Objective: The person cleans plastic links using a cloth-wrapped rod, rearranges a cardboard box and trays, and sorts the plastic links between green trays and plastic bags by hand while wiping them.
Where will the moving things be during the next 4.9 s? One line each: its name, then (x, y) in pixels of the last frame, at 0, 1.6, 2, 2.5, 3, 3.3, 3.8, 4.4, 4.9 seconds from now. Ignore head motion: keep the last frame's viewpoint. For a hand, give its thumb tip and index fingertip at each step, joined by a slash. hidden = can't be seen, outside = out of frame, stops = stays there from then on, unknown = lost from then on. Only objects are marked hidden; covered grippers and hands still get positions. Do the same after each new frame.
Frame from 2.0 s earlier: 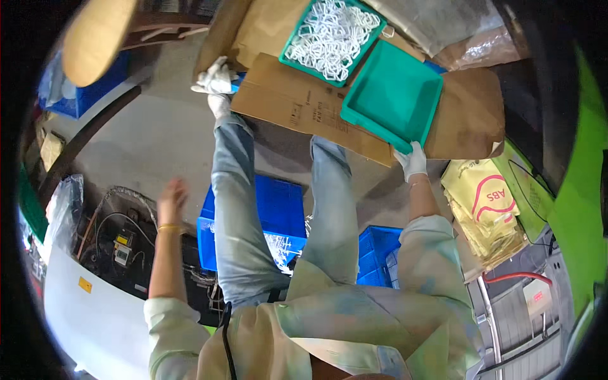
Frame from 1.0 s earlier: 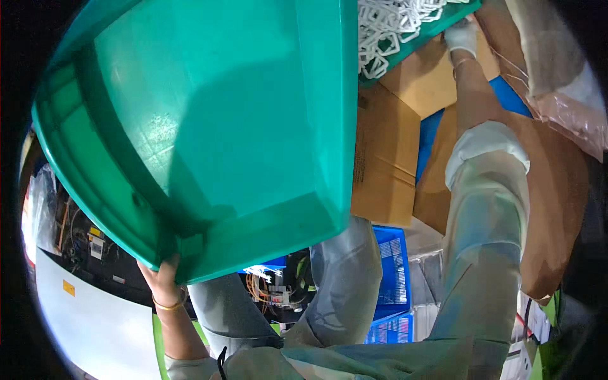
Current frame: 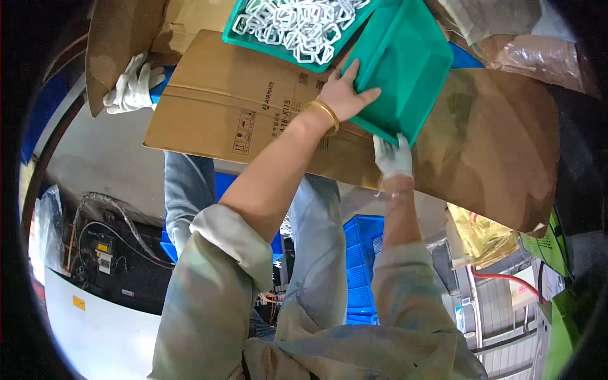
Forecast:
empty green plastic tray: (399, 71) outside stops
left hand: (366, 93)/(346, 62) (290, 249)/(309, 198) (167, 331)/(175, 322) unknown
right hand: (401, 131)/(391, 127) (289, 117)/(267, 81) (47, 237)/(63, 93) unknown

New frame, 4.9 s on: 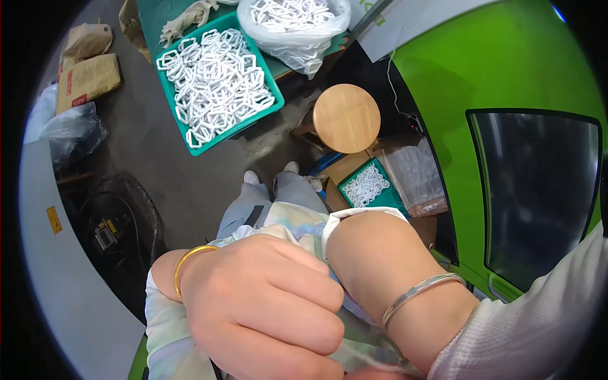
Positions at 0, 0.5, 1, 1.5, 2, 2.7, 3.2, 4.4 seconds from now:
loose white thread: (371, 361) (268, 181) (222, 69) (220, 65) (263, 38) hidden hidden hidden
left hand: (329, 371)/(338, 369) (437, 326)/(434, 318) (213, 28)/(222, 39) (212, 28)/(217, 37) (256, 42)/(265, 34) outside/(261, 4) outside/(191, 11) outside
right hand: (561, 297)/(562, 321) (563, 254)/(568, 266) (351, 42)/(330, 36) (226, 57)/(234, 51) (263, 34)/(263, 38) (347, 41)/(335, 47) (297, 64)/(289, 72) (327, 123)/(319, 128)

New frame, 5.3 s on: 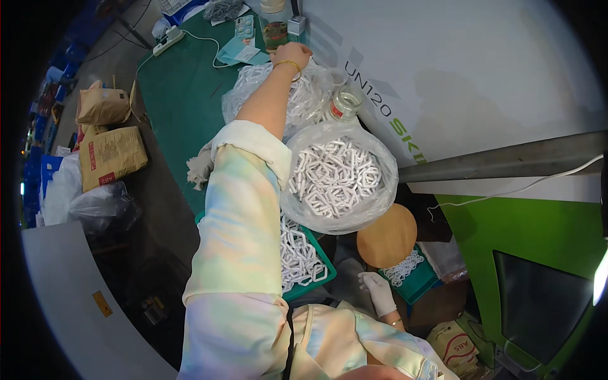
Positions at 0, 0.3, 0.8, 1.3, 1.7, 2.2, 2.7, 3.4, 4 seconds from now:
green tray heaped with white links: (296, 255) (296, 255) (296, 255) (263, 244) (253, 230) (258, 215) (258, 215) hidden hidden
cloth-wrapped rod: (273, 122) (273, 122) (273, 122) (273, 122) (273, 122) (278, 101) (283, 209) (387, 245) (370, 237)
left hand: (305, 53)/(308, 53) (298, 54)/(296, 50) (210, 165)/(202, 150) (226, 237)/(221, 238) (244, 183)/(221, 170) (278, 125)/(283, 130) (284, 243)/(293, 244) unknown
right hand: (366, 275)/(359, 276) (364, 270)/(358, 271) (349, 271)/(347, 267) (319, 263)/(322, 252) (308, 255)/(310, 241) (342, 245)/(339, 239) (289, 251)/(281, 235) (343, 245)/(331, 234) (339, 250)/(329, 242)

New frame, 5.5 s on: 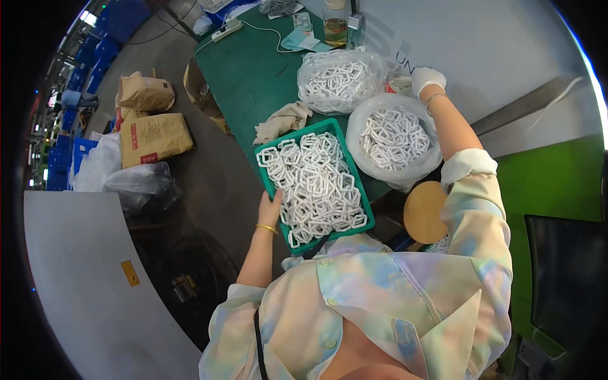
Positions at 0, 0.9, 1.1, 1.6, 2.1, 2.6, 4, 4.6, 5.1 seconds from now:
cloth-wrapped rod: (403, 84) (414, 84) (419, 78) (379, 170) (369, 152) (375, 149) (381, 149) (389, 152) (374, 161)
small bunch of white plastic links: hidden hidden hidden (300, 167) (349, 174) (360, 177) (369, 173) stops
left hand: (278, 190)/(268, 187) (302, 180)/(296, 163) (315, 175)/(314, 157) (302, 171)/(299, 162) (351, 178)/(344, 164) (356, 181)/(356, 169) (364, 170)/(367, 165) (360, 171)/(370, 166) (360, 166)/(370, 158)
right hand: (413, 80)/(418, 81) (432, 89)/(434, 88) (436, 97)/(434, 93) (396, 198)/(390, 191) (363, 187)/(366, 181) (364, 187)/(371, 179) (375, 184)/(374, 178) (380, 186)/(382, 180) (373, 190)/(376, 178)

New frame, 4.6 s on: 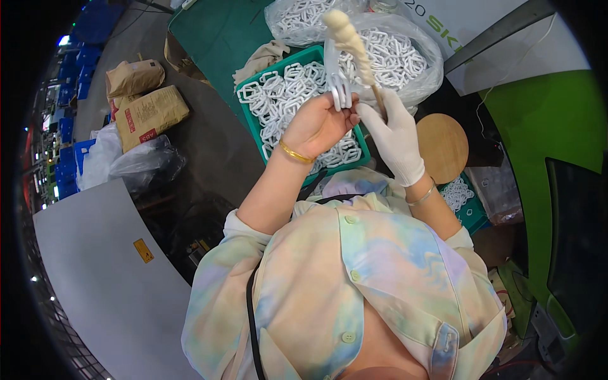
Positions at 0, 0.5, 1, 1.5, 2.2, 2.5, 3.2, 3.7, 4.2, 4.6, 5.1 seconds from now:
cloth-wrapped rod: (360, 59) (340, 70) (349, 79) (346, 83) (365, 79) (476, 116) (437, 187) (401, 209) (361, 256) (415, 225) (417, 155)
round wooden stool: (441, 148) (441, 148) (441, 148) (441, 148) (441, 148) (441, 148) (432, 147) (407, 170) (371, 219) (391, 219) hidden
small bunch of white plastic links: (341, 91) (342, 93) (339, 89) (331, 88) (335, 92) (354, 59) hidden hidden hidden hidden hidden
left hand: (340, 94)/(351, 88) (337, 87)/(350, 78) (324, 88)/(339, 75) (319, 83)/(338, 66) (331, 82)/(342, 71) (352, 58)/(359, 47) (253, 146)/(242, 125) (284, 160)/(285, 140) (282, 160)/(282, 138) (282, 149)/(274, 127) (268, 181)/(266, 180)
right hand: (364, 107)/(367, 102) (354, 111)/(358, 99) (381, 113)/(377, 114) (373, 121)/(372, 128) (393, 116)/(390, 118) (448, 133)/(440, 131) (428, 178)/(423, 177) (395, 199)/(389, 199) (357, 246)/(352, 245) (394, 219)/(389, 221) (412, 173)/(414, 177)

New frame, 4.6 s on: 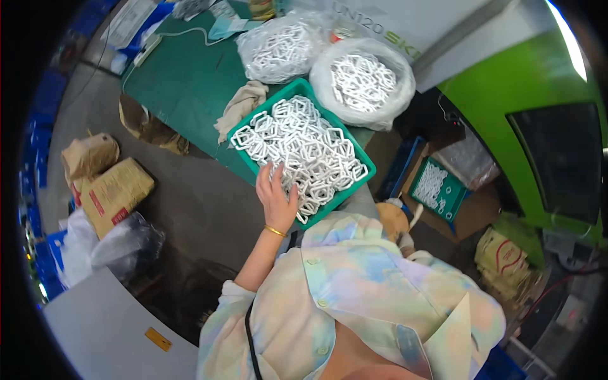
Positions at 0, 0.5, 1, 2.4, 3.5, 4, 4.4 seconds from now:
cloth-wrapped rod: (415, 218) (396, 157) (379, 156) (402, 166) (450, 127) (433, 118) (400, 132)
left hand: (292, 187)/(280, 168) (274, 227)/(269, 226) (321, 238)/(313, 233) (333, 224)/(328, 227) (299, 195)/(290, 190) (315, 165)/(307, 160) (316, 142)/(313, 138)
right hand: (395, 221)/(391, 224) (397, 174)/(399, 177) (391, 171)/(392, 172) (408, 178)/(413, 183) (438, 141)/(433, 148) (423, 141)/(418, 149) (401, 151)/(398, 161)

